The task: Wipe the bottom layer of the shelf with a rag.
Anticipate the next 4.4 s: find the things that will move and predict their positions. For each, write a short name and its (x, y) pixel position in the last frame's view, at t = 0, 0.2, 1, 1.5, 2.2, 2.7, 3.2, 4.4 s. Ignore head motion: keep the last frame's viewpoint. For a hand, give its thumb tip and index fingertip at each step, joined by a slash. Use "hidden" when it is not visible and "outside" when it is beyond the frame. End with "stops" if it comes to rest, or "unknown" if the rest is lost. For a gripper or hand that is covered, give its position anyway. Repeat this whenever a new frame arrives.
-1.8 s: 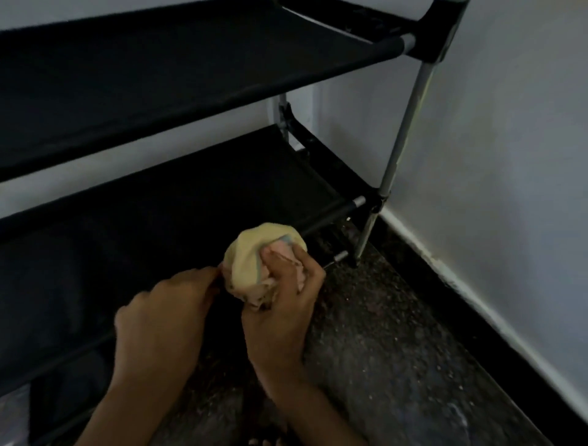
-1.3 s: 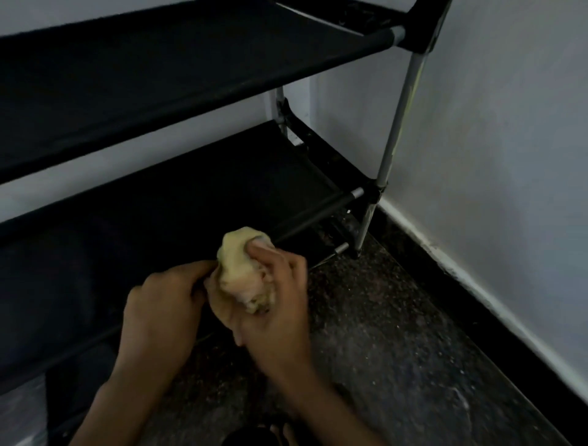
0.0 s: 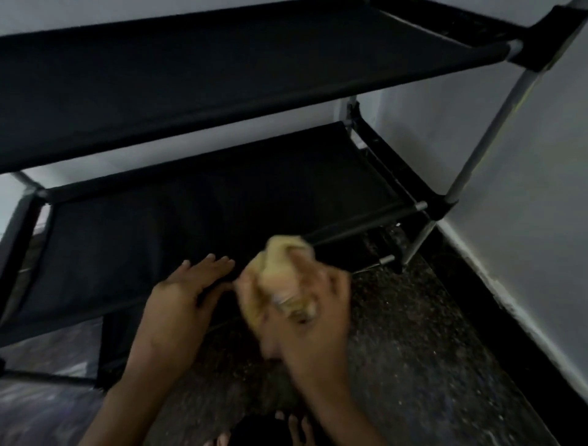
yellow and pink rag: (278, 283) (398, 234) (230, 369) (112, 336) (101, 343) (174, 321) (201, 317) (139, 334)
left hand: (219, 292)/(228, 262) (142, 316)/(139, 294) (59, 384)/(55, 356) (116, 376)/(122, 353) (121, 378)/(119, 365) (128, 383)/(106, 346) (130, 380)/(107, 343) (119, 387)/(114, 346)
right hand: (261, 297)/(287, 253) (377, 230)/(406, 216) (221, 366)/(221, 345) (105, 367)/(103, 321) (97, 354)/(105, 330) (157, 330)/(174, 309) (190, 333)/(196, 307) (137, 360)/(134, 333)

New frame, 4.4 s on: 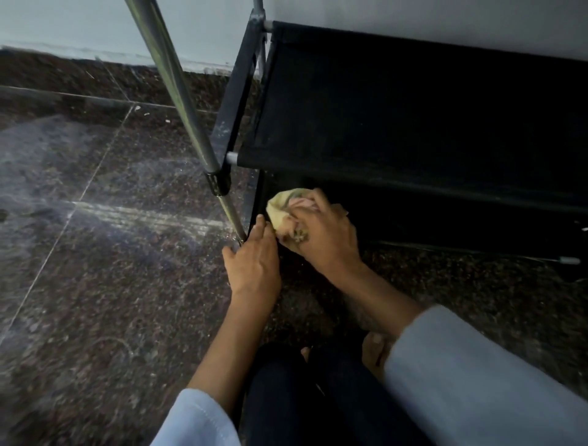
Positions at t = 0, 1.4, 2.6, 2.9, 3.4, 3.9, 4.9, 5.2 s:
yellow and pink rag: (290, 215) (297, 267) (318, 265) (391, 246) (365, 235) (365, 246) (514, 257) (490, 248)
left hand: (263, 252)/(264, 214) (266, 252)/(265, 218) (244, 252)/(265, 213) (242, 255)/(263, 213) (253, 257)/(262, 214) (296, 250)/(304, 216) (361, 270)/(371, 223) (369, 299)/(393, 223)
right hand: (283, 237)/(286, 211) (296, 249)/(300, 228) (332, 259)/(326, 244) (389, 269)/(401, 244) (361, 247)/(381, 238) (373, 256)/(392, 240) (510, 263)/(525, 267) (481, 261)/(501, 262)

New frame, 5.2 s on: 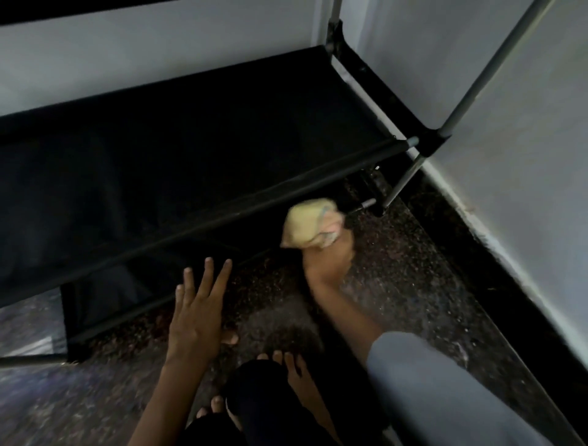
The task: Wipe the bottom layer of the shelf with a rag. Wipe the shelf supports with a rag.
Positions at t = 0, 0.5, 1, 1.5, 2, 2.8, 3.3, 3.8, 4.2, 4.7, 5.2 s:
yellow and pink rag: (311, 224) (367, 206) (335, 220) (281, 250) (323, 224) hidden hidden hidden hidden hidden hidden
left hand: (237, 328)/(217, 253) (236, 327)/(243, 250) (239, 326)/(242, 249) (237, 329)/(235, 250) (240, 326)/(228, 254) unknown
right hand: (310, 239)/(326, 230) (360, 218)/(377, 218) (333, 228)/(350, 223) (281, 257)/(295, 244) (310, 237)/(328, 231) unknown

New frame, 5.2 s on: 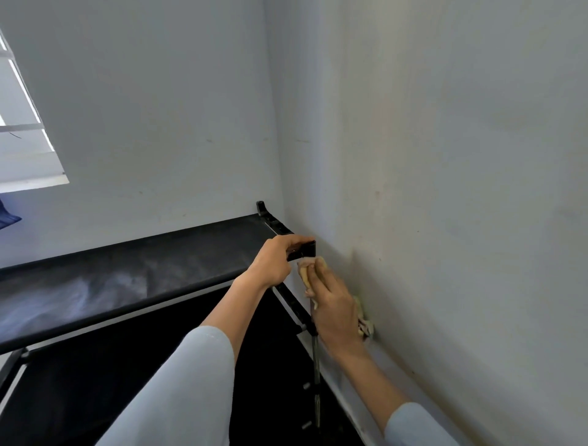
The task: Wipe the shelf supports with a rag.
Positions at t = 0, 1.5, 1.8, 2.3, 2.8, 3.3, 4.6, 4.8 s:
yellow and pink rag: (315, 280) (309, 278) (311, 263) (331, 310) (315, 339) (317, 345) (318, 343) (313, 380)
left hand: (278, 264)/(309, 239) (281, 264)/(310, 240) (281, 265)/(311, 251) (274, 266)/(308, 239) (276, 265)/(308, 236) (276, 264)/(308, 234) (301, 323)/(314, 317) (309, 327)/(316, 317)
right hand: (314, 298)/(305, 267) (304, 283)/(303, 263) (311, 268)/(307, 247) (332, 307)/(329, 281) (315, 332)/(311, 312) (316, 340)/(299, 343) (318, 348)/(327, 318) (312, 391)/(320, 355)

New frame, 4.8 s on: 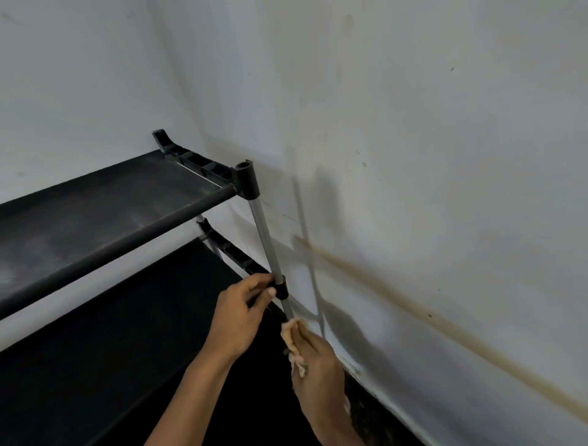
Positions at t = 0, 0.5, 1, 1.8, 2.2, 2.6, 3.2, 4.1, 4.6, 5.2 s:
yellow and pink rag: (294, 348) (292, 338) (290, 341) (305, 374) (299, 364) (323, 405) (336, 443) (333, 403) (308, 383) (343, 414)
left hand: (274, 290)/(280, 273) (280, 286)/(283, 278) (278, 287)/(279, 275) (280, 285)/(282, 273) (281, 285)/(283, 275) (300, 358)/(290, 341) (297, 336)/(303, 331) (301, 343)/(305, 334) (299, 378)/(297, 368) (304, 364)/(311, 361)
right hand: (295, 359)/(296, 317) (294, 347)/(288, 320) (293, 349)/(288, 321) (303, 391)/(300, 354) (297, 383)/(302, 347) (325, 401)/(327, 369) (311, 398)/(304, 392) (307, 407)/(304, 386) (307, 378)/(312, 356) (314, 425)/(309, 410)

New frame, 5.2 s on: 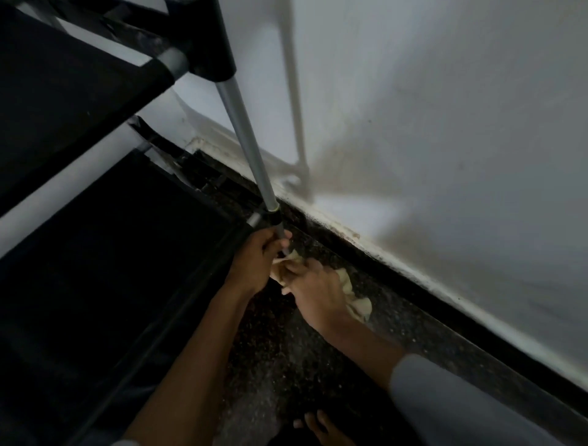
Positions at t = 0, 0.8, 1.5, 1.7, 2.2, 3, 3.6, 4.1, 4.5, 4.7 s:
yellow and pink rag: (335, 287) (341, 286) (343, 290) (340, 289) (356, 311) hidden hidden hidden hidden hidden
left hand: (281, 239)/(291, 234) (282, 239)/(289, 233) (283, 241)/(292, 238) (282, 242)/(291, 238) (273, 251)/(282, 228) unknown
right hand: (301, 304)/(293, 289) (298, 291)/(299, 287) (292, 266)/(291, 266) (296, 300)/(297, 292) (315, 284)/(328, 281) unknown

